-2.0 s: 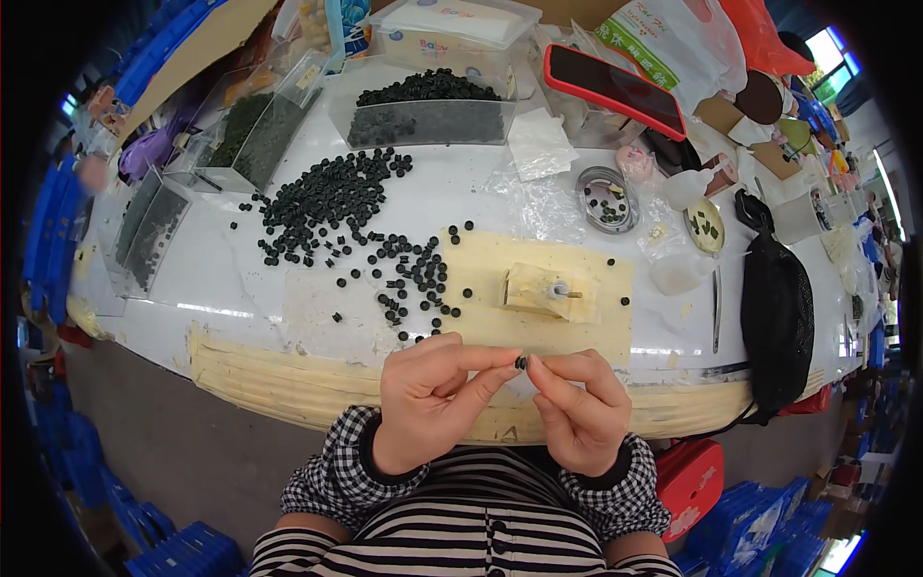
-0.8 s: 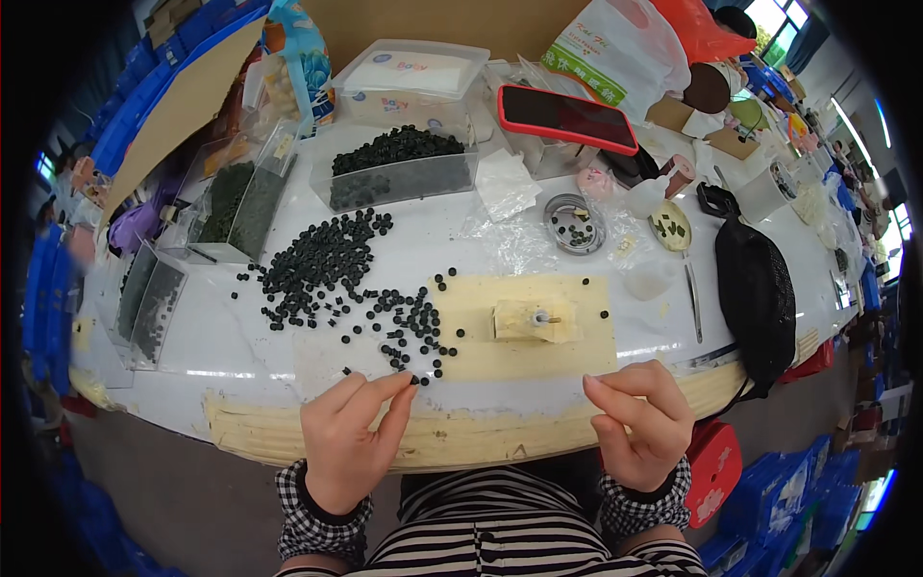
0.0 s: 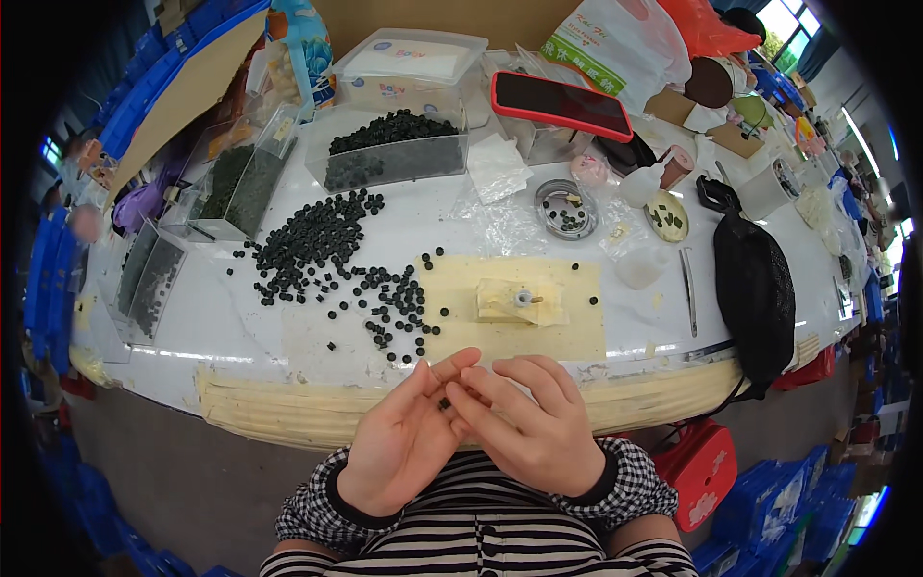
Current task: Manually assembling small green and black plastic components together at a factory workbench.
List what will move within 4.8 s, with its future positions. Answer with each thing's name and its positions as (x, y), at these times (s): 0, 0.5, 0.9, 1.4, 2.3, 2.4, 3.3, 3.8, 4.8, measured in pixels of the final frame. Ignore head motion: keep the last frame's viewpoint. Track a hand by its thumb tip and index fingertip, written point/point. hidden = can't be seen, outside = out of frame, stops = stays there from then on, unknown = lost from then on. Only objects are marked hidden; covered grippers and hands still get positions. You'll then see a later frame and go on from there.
small black and green round component: (444, 404) (473, 410) (467, 408) (472, 395) (482, 369) (481, 367) (473, 362) (475, 361) (482, 367)
left hand: (422, 361)/(477, 357) (455, 376)/(489, 357) (457, 383)/(480, 356) (461, 391)/(471, 381) (456, 378)/(480, 361) (456, 375)/(479, 359) (455, 373)/(466, 349) (468, 374)/(468, 352) (472, 379)/(472, 357)
right hand: (482, 417)/(466, 389) (508, 408)/(484, 372) (501, 402)/(472, 375) (499, 401)/(485, 376) (494, 376)/(497, 361) (492, 373)/(497, 358) (494, 378)/(484, 358) (490, 387)/(480, 362) (494, 392)/(485, 365)

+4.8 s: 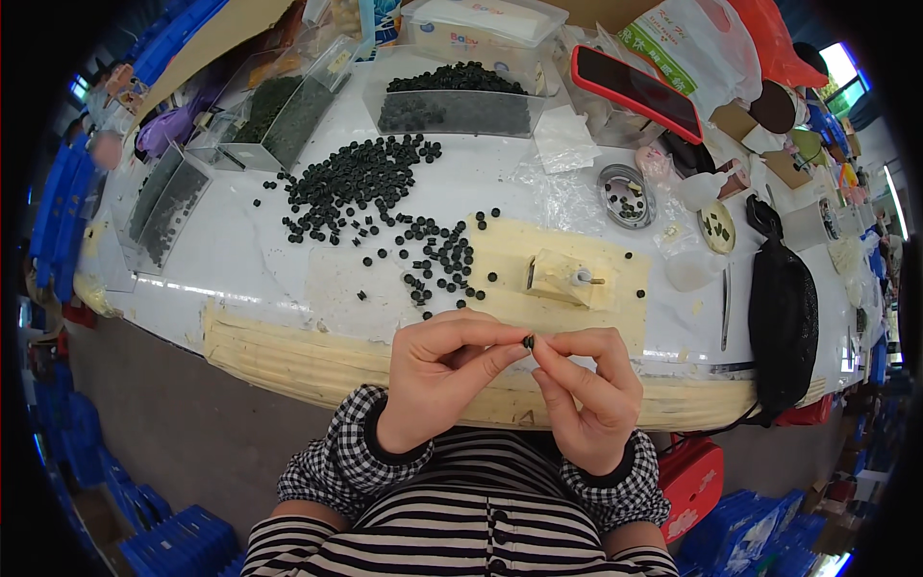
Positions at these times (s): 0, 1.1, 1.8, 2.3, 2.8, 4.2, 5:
small black and green round component: (528, 342) (514, 324) (520, 322) stops
thin wooden applicator stick: (596, 280) (596, 280) (587, 314) (560, 319) (583, 311) (590, 265) (590, 265)
left hand: (514, 353)/(520, 330) (493, 327)/(513, 316) (497, 323)/(521, 317) (502, 324)/(528, 318) (500, 324)/(524, 316) (509, 342)/(512, 312) (513, 342)/(515, 314)
right hand: (535, 370)/(535, 341) (584, 339)/(593, 315) (613, 312)/(620, 297) (584, 310)/(573, 299) (597, 306)/(593, 299) (527, 360)/(527, 324) (530, 359)/(530, 324)

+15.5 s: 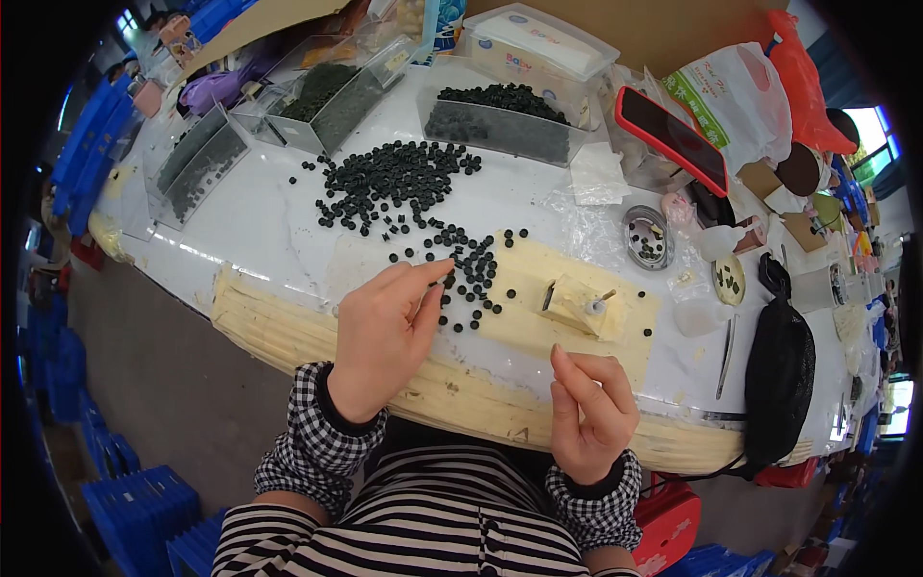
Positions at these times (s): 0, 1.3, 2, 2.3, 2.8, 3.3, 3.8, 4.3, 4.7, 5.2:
small black and green round component: hidden hidden hidden (404, 298) (440, 315) (480, 335) (504, 354) (551, 366) (547, 360) (528, 344)
small black round component: hidden hidden (419, 313) (419, 313) (419, 313) (419, 313) (419, 313) (387, 311) (452, 322) (482, 343)
left hand: (441, 295)/(446, 267) (520, 245)/(521, 223) (395, 336)/(376, 297) (406, 309)/(391, 282) (395, 270)/(392, 249) (470, 327)/(494, 294) (491, 339)/(520, 309) (384, 324)/(378, 301) (493, 333)/(499, 316) (514, 349)/(531, 334)
right hand: (550, 381)/(555, 350) (549, 378)/(554, 347) (544, 387)/(545, 358) (546, 382)/(547, 353) (549, 380)/(550, 351) (543, 383)/(546, 354) (520, 363)/(524, 349) (551, 373)/(563, 364) (547, 367)/(561, 359) (544, 375)/(552, 353)

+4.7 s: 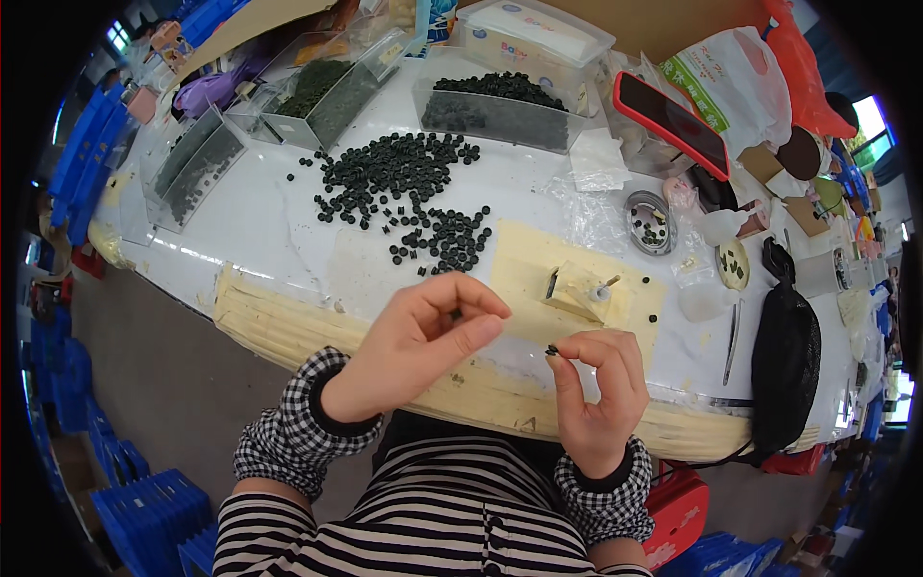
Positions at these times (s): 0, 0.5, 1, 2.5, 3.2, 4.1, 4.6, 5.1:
small black and green round component: (552, 349) (532, 334) (545, 336) (544, 336) (546, 342) (550, 343) (550, 341) (538, 321)
small black round component: (456, 313) (486, 333) (486, 331) (485, 331) hidden (489, 336) (500, 338) hidden
left hand: (497, 323)/(502, 306) (519, 339)/(535, 323) (529, 347)/(540, 320) (531, 351)/(538, 327) (523, 352)/(535, 336) (531, 354)/(540, 338) (531, 344)/(547, 336) (518, 318)/(542, 312)
right hand: (553, 357)/(567, 348) (550, 364)/(557, 342) (547, 361)/(553, 335) (551, 364)/(555, 334) (548, 373)/(549, 342) (558, 370)/(555, 343) (578, 369)/(566, 340) (618, 291)/(626, 272)

